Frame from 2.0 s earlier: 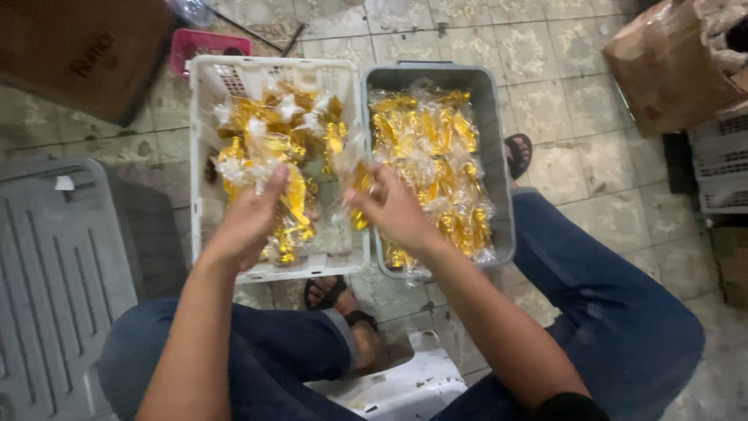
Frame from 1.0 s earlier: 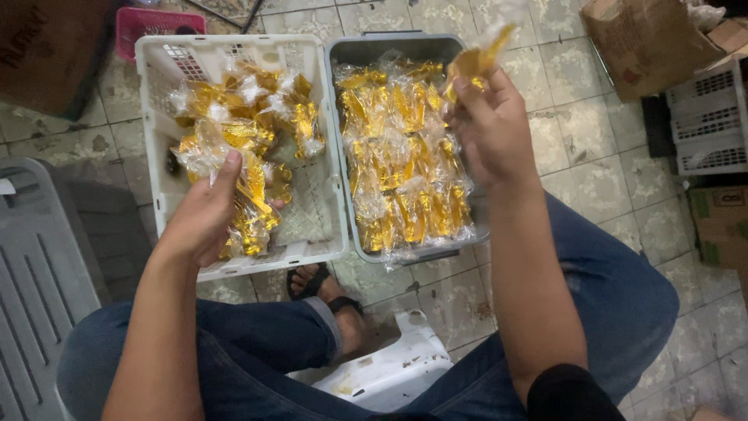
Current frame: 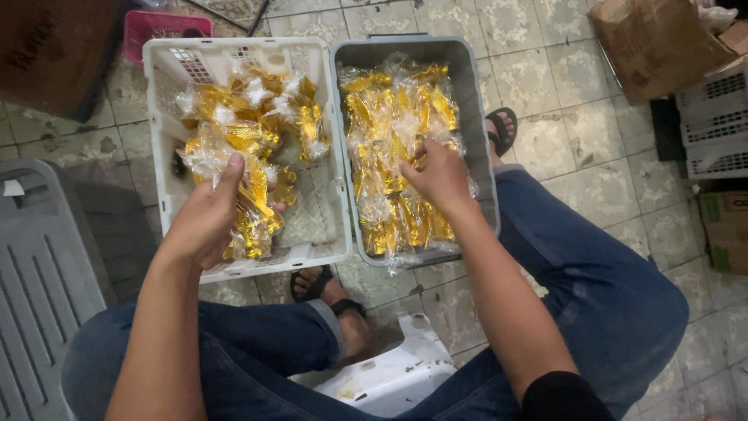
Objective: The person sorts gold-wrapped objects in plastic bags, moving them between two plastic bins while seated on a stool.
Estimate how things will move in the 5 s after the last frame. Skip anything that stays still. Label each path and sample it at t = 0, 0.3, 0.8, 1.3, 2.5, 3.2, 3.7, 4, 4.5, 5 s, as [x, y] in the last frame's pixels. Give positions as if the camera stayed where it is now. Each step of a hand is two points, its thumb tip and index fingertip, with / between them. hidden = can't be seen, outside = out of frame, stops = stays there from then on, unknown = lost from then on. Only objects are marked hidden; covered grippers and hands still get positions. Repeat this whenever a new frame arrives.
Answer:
left hand: [230, 152]/[244, 186] [234, 155]/[245, 189] [235, 154]/[247, 188] [234, 155]/[247, 188] [238, 154]/[251, 188] [238, 145]/[257, 188] [238, 146]/[256, 190] [240, 148]/[259, 192] [245, 147]/[262, 195] [250, 149]/[264, 198]
right hand: [397, 168]/[415, 162] [396, 172]/[416, 153] [407, 167]/[411, 151] [402, 175]/[404, 164] [404, 187]/[403, 165] [424, 162]/[413, 166] [397, 168]/[409, 146] [405, 160]/[408, 152] [399, 160]/[404, 159] [399, 192]/[405, 164]

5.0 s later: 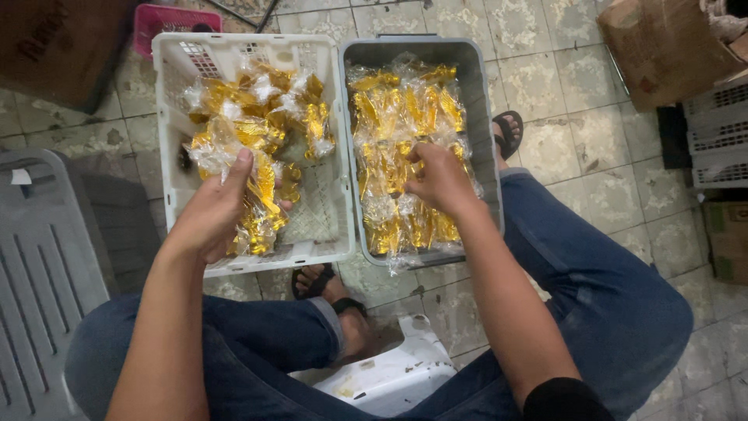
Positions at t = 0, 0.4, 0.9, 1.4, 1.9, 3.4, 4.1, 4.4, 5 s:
gold figurine in clear bag: hidden hidden hidden [314, 218] [317, 217] [444, 165] [436, 167] stops
gold figurine in clear bag: [263, 186] [263, 188] [269, 186] [297, 243] [276, 233] [276, 216] stops
left hand: [259, 145]/[271, 195] [264, 146]/[275, 197] [271, 151]/[281, 203] [323, 183]/[323, 211] [310, 191]/[304, 185] [301, 181]/[305, 179] stops
right hand: [404, 192]/[411, 164] [403, 190]/[408, 164] [425, 233]/[431, 219] [325, 247]/[337, 200] [343, 229]/[340, 226] [427, 172]/[437, 160] [430, 175]/[431, 157] [430, 180]/[429, 161] [370, 187]/[370, 163]

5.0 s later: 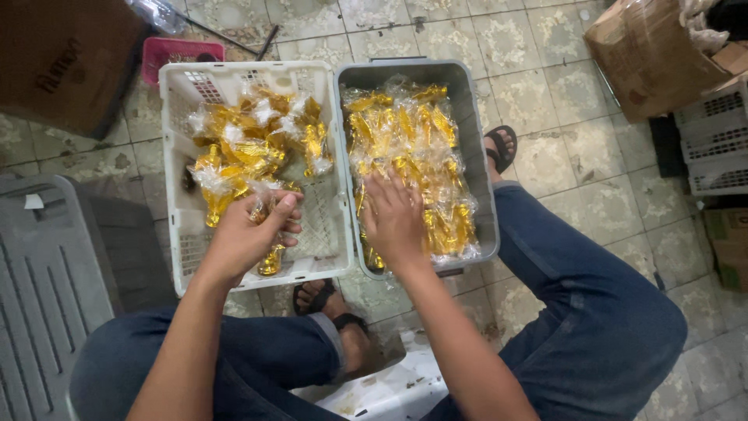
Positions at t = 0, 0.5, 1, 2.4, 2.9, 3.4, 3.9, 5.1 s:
gold figurine in clear bag: [270, 236] [269, 237] [269, 236] [262, 210] [404, 140] [442, 185] [440, 178] hidden
left hand: [291, 199]/[298, 195] [290, 196]/[296, 195] [288, 196]/[295, 194] [275, 200]/[266, 186] [338, 238]/[323, 200] [324, 216]/[320, 182] [319, 215]/[316, 180] [273, 196]/[271, 183]
right hand: [365, 204]/[365, 180] [372, 206]/[362, 184] [396, 182]/[393, 170] [317, 210]/[300, 205] [409, 132]/[414, 117] [443, 174]/[455, 160] [437, 177]/[448, 161] [419, 217]/[414, 186]

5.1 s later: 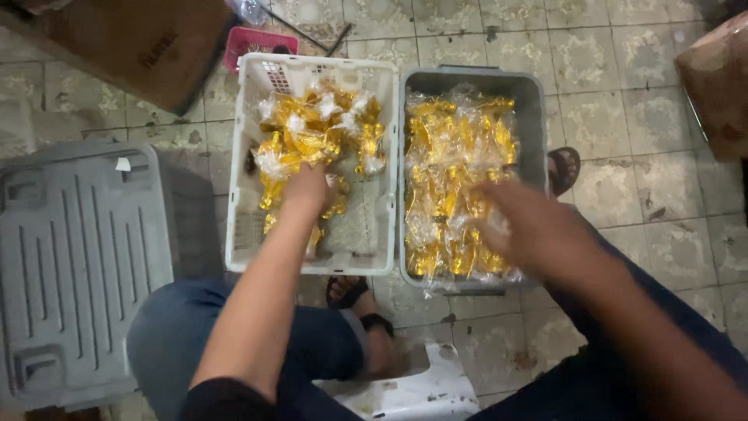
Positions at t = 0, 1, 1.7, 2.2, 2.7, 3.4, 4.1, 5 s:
bunch of bagged gold figurines: [321, 199] [333, 217] [395, 238] [355, 203] [376, 227] [354, 199] [308, 192] [300, 167]
gold figurine in clear bag: hidden hidden hidden hidden hidden hidden [384, 199] [466, 165]
left hand: [327, 188]/[327, 175] [327, 207]/[324, 187] [290, 179]/[279, 171] [359, 201]/[341, 170] [319, 217]/[321, 209] [381, 211]/[364, 177] [319, 218]/[324, 198] [315, 192]/[308, 163]
right hand: [476, 231]/[474, 198] [322, 220]/[321, 187] [374, 221]/[363, 218] [371, 181]/[370, 193] [376, 214]/[360, 234] [367, 167]/[360, 174] [382, 161]/[371, 156] [460, 163]/[466, 153]

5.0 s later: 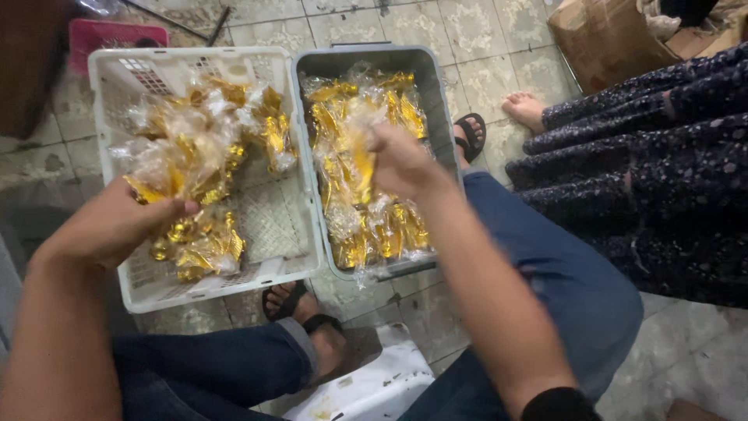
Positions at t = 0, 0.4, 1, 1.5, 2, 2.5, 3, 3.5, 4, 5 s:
bunch of bagged gold figurines: [178, 181] [181, 175] [179, 178] [172, 168] [202, 192] [209, 196] [214, 188] [198, 195] [188, 185] [192, 189]
gold figurine in clear bag: [362, 150] [442, 122] [439, 144] [428, 158] [394, 146] [413, 151] stops
gold figurine in clear bag: hidden hidden hidden hidden hidden [256, 174] [261, 162] [255, 153] [325, 93] [315, 124]
left hand: [201, 207]/[191, 174] [198, 199]/[196, 184] [194, 197]/[194, 178] [199, 192]/[190, 178] [218, 210]/[226, 190] [225, 221]/[241, 205] [222, 200]/[234, 195] [230, 203]/[243, 190] [222, 197]/[234, 186] [198, 200]/[211, 185]
right hand: [360, 148]/[364, 136] [444, 110]/[436, 128] [433, 154]/[442, 149] [425, 168]/[434, 157] [378, 144]/[385, 122] [260, 182]/[261, 175] [265, 188]/[269, 176] [250, 200]/[269, 180] [324, 123]/[337, 77] [314, 154]/[311, 126]

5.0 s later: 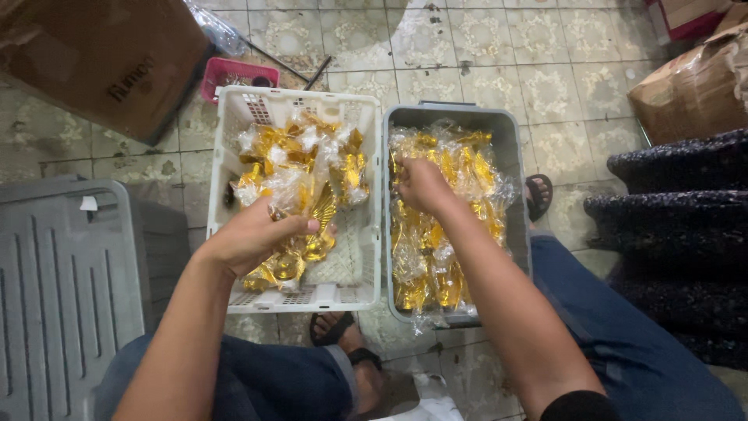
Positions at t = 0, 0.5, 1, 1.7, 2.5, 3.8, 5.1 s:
bunch of bagged gold figurines: [298, 216] [291, 202] [286, 196] [291, 194] [289, 190] [275, 193] [277, 191]
gold figurine in clear bag: hidden [323, 189] [418, 125] [454, 138] [424, 158] [415, 165] [415, 165]
gold figurine in clear bag: hidden hidden hidden hidden hidden [312, 200] [442, 148]
left hand: [304, 228]/[311, 214] [333, 192]/[329, 204] [322, 191]/[318, 192] [329, 191]/[319, 194] [328, 187]/[321, 194] [303, 173]/[310, 186] [309, 181]/[309, 178]
right hand: [394, 196]/[394, 171] [314, 233]/[327, 198] [405, 161]/[423, 135] [487, 144]/[489, 140] [408, 179]/[420, 151] [312, 227]/[321, 189] [430, 173]/[440, 157]

